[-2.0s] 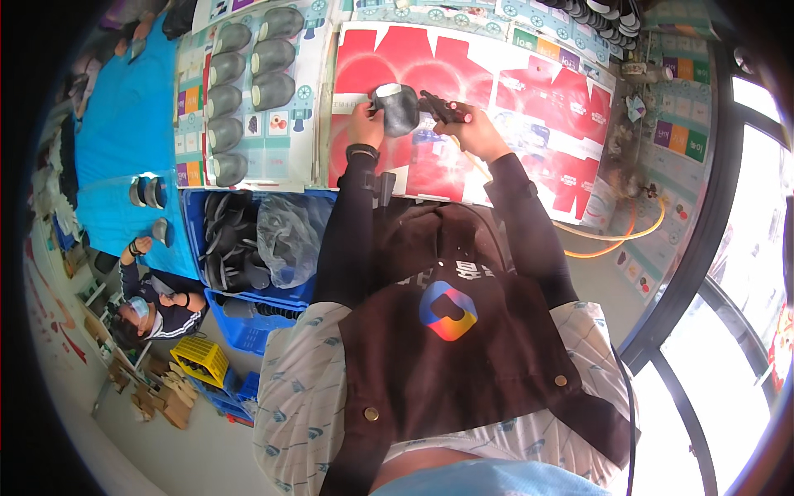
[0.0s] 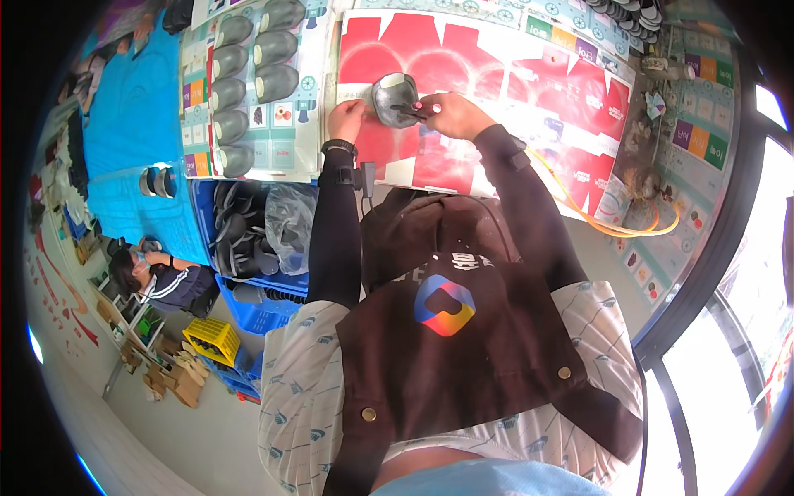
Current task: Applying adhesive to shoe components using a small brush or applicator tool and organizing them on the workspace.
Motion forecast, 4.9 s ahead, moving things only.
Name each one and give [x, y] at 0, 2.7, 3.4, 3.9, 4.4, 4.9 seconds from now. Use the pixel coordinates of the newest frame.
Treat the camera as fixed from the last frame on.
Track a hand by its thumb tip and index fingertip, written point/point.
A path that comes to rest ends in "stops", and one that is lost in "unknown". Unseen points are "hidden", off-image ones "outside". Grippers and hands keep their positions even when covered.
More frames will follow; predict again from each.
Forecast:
spray gun with hoses: [419, 110] [550, 159] [576, 152] [562, 172] [503, 168] [456, 148]
black shoe piece with white patch: hidden hidden [432, 165] [425, 148] [395, 151] [423, 133]
left hand: [363, 99]/[365, 102] outside [431, 150]/[425, 141] [418, 157]/[405, 152] [383, 158]/[372, 157] [412, 135]/[401, 129]
right hand: [427, 113]/[420, 104] [541, 177]/[548, 159] [577, 172]/[569, 159] [562, 194]/[558, 178] [505, 188]/[501, 174] [461, 166]/[462, 153]

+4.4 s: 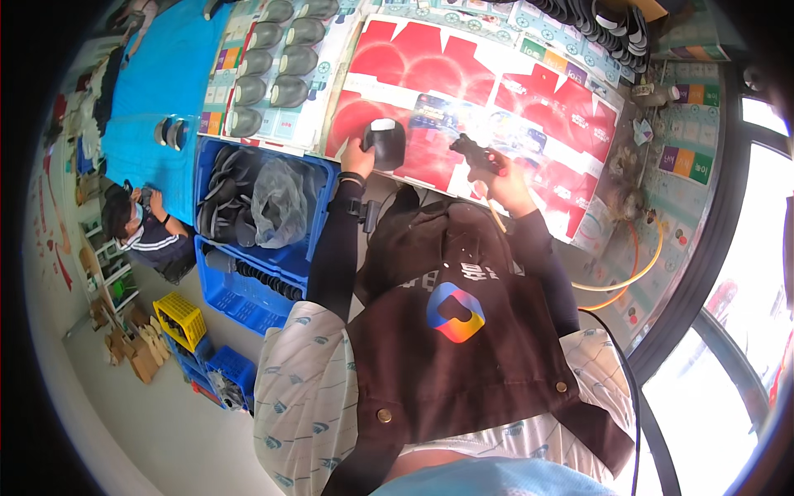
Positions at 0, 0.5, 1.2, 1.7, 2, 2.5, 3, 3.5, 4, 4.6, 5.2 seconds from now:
spray gun with hoses: [476, 155] [383, 113] [403, 108] [415, 118] [416, 116] [409, 123] [423, 126] [426, 115] [424, 128] [430, 103] [430, 103]
black shoe piece with white patch: [385, 144] [406, 128] [412, 127] [414, 128] [410, 127] [410, 128] [414, 128] [413, 128] [413, 125] [404, 125] [404, 125]
left hand: [372, 147]/[362, 146] [402, 130]/[394, 124] [400, 127]/[398, 126] [402, 126]/[398, 126] [399, 125]/[396, 126] [396, 125]/[394, 125] [397, 127]/[394, 125] [400, 127]/[395, 125] [409, 127]/[396, 123] [370, 125]/[365, 124] [347, 132]/[348, 133]
right hand: [475, 172]/[475, 162] [436, 148]/[441, 139] [438, 133]/[443, 136] [445, 139]/[448, 144] [444, 139]/[447, 139] [437, 145]/[439, 145] [438, 150]/[440, 151] [449, 140]/[452, 139] [441, 156]/[441, 155] [429, 129]/[428, 124] [429, 132]/[427, 126]

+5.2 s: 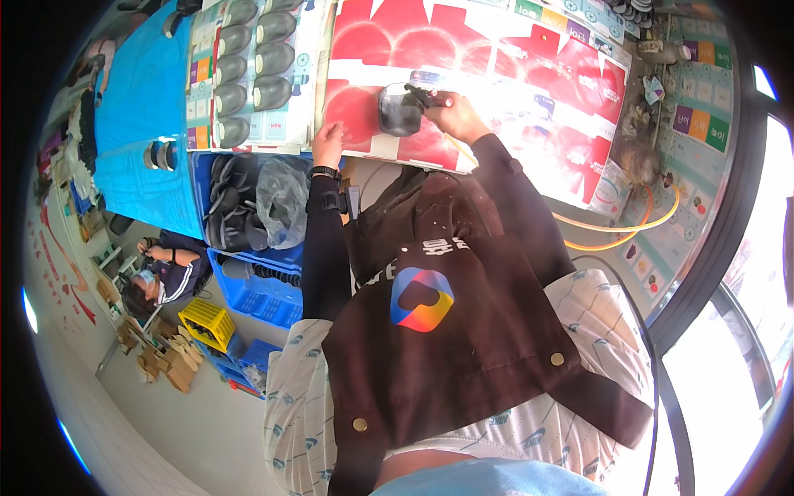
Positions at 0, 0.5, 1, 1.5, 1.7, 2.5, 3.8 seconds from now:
spray gun with hoses: [424, 97] [419, 103] [423, 125] [465, 101] [454, 108] [558, 143] [544, 150]
black shoe piece with white patch: [399, 109] [399, 109] [399, 109] [398, 111] [393, 113] [265, 126] [255, 128]
left hand: [340, 122]/[342, 122] [338, 123]/[341, 122] [350, 113]/[352, 113] [391, 105]/[386, 108] [394, 106]/[389, 114] [275, 139]/[270, 136] [222, 132]/[219, 127]
right hand: [428, 113]/[425, 106] [424, 118]/[420, 108] [433, 131]/[430, 125] [485, 116]/[483, 106] [488, 122]/[480, 112] [570, 158]/[578, 140] [330, 117]/[335, 104]

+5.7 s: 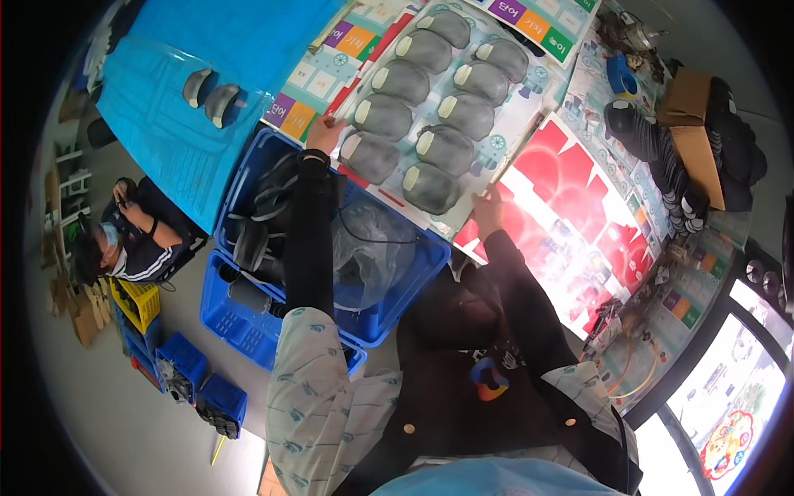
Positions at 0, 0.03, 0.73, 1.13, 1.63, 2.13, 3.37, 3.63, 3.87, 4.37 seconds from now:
black shoe piece with white patch: [445, 149] [445, 149] [446, 149] [444, 153] [436, 158] [439, 163] [367, 87] [333, 58] [309, 44] [289, 18]
black shoe piece with white patch: [431, 187] [431, 187] [431, 189] [434, 194] [435, 201] [445, 202] [392, 115] [361, 79] [337, 57] [318, 22]
printed cardboard sheet carrying shoe pieces: [442, 108] [442, 107] [441, 108] [435, 109] [419, 117] [413, 124] [330, 70] [300, 55] [279, 49] [270, 32]
left hand: [350, 120]/[341, 121] [346, 118]/[336, 119] [350, 114]/[342, 123] [340, 132]/[342, 128] [333, 166]/[333, 158] [338, 185]/[334, 173] [303, 148]/[296, 137] [286, 128]/[279, 122] [273, 115]/[265, 111] [260, 87]/[258, 85]
right hand: [473, 193]/[481, 184] [473, 192]/[481, 183] [474, 194]/[482, 185] [478, 196]/[484, 186] [481, 197]/[487, 182] [485, 183]/[485, 165] [447, 84]/[446, 70] [411, 44]/[407, 34] [381, 24]/[375, 16] outside

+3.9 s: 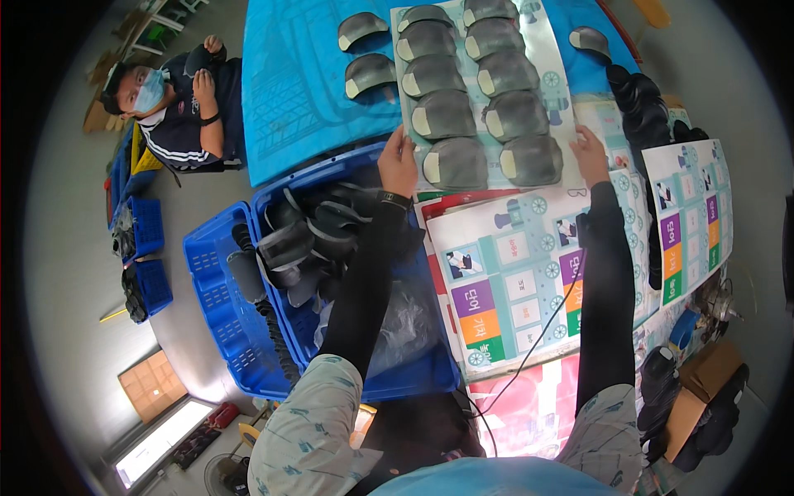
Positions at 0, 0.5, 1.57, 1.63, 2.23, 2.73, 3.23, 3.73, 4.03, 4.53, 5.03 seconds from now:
black shoe piece with white patch: [516, 117] [517, 63] [539, 70] hidden hidden hidden hidden hidden hidden hidden hidden
black shoe piece with white patch: [531, 161] [539, 99] [560, 104] hidden hidden hidden hidden hidden hidden hidden hidden
printed cardboard sheet carrying shoe pieces: [478, 83] [481, 52] [496, 55] stops
stack of black shoe pieces: [659, 376] [659, 376] [659, 376] [659, 376] [659, 376] [659, 376] [659, 376] [659, 376] [662, 379] [664, 377] [645, 364]
left hand: [410, 138]/[404, 125] [418, 93]/[417, 87] [426, 281]/[427, 263] [432, 301]/[434, 284] [480, 458]/[488, 443] [429, 452]/[435, 437] [580, 424]/[587, 395] [648, 386]/[648, 351] [662, 373]/[657, 346] [660, 378]/[661, 366] [647, 337]/[640, 323]
right hand: [570, 144]/[572, 130] [580, 81]/[585, 68] [546, 222]/[548, 208] [547, 274]/[554, 253] [612, 393]/[619, 386] outside [576, 487]/[585, 482] [640, 414]/[650, 412] [655, 395]/[665, 393] [654, 393]/[665, 388] [638, 385]/[647, 371]

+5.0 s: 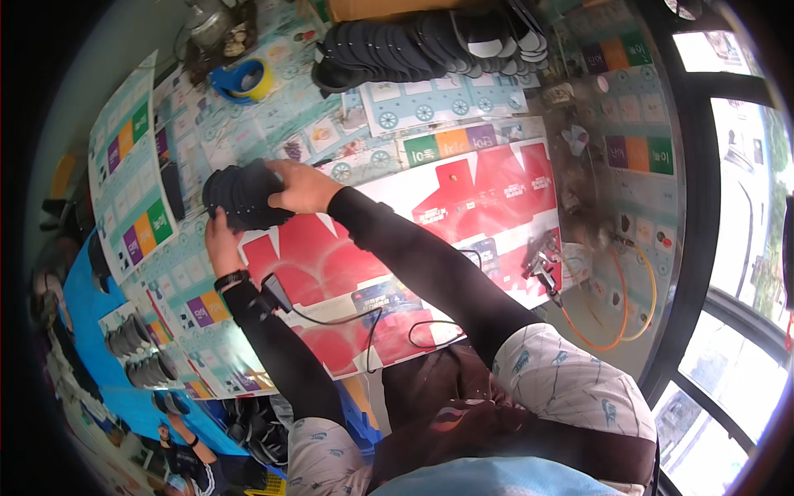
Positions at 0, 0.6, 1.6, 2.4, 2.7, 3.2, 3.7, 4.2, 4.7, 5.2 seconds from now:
black shoe piece with white patch: hidden hidden [319, 70] [334, 177] [343, 182] [386, 227] [390, 193] [405, 191] [478, 181] [477, 262]
black shoe piece with white patch: hidden hidden [281, 186] [281, 186] [281, 186] [281, 186] [281, 186] [276, 180] [353, 158] [409, 304]
left hand: [222, 205]/[224, 205] [327, 56]/[293, 67] [358, 299]/[353, 279] [308, 246]/[300, 225] [333, 213]/[325, 194] [352, 227]/[350, 203] [278, 197]/[277, 179] [295, 193]/[290, 184] [305, 142]/[306, 139] [405, 265]/[421, 240]
right hand: [276, 196]/[279, 155] [419, 84]/[444, 66] [332, 70]/[322, 36] [308, 162]/[299, 154] [360, 120]/[355, 103] [396, 215]/[389, 182] [411, 200]/[424, 183] [430, 199]/[443, 182] [488, 185]/[485, 171] [474, 247]/[451, 232]

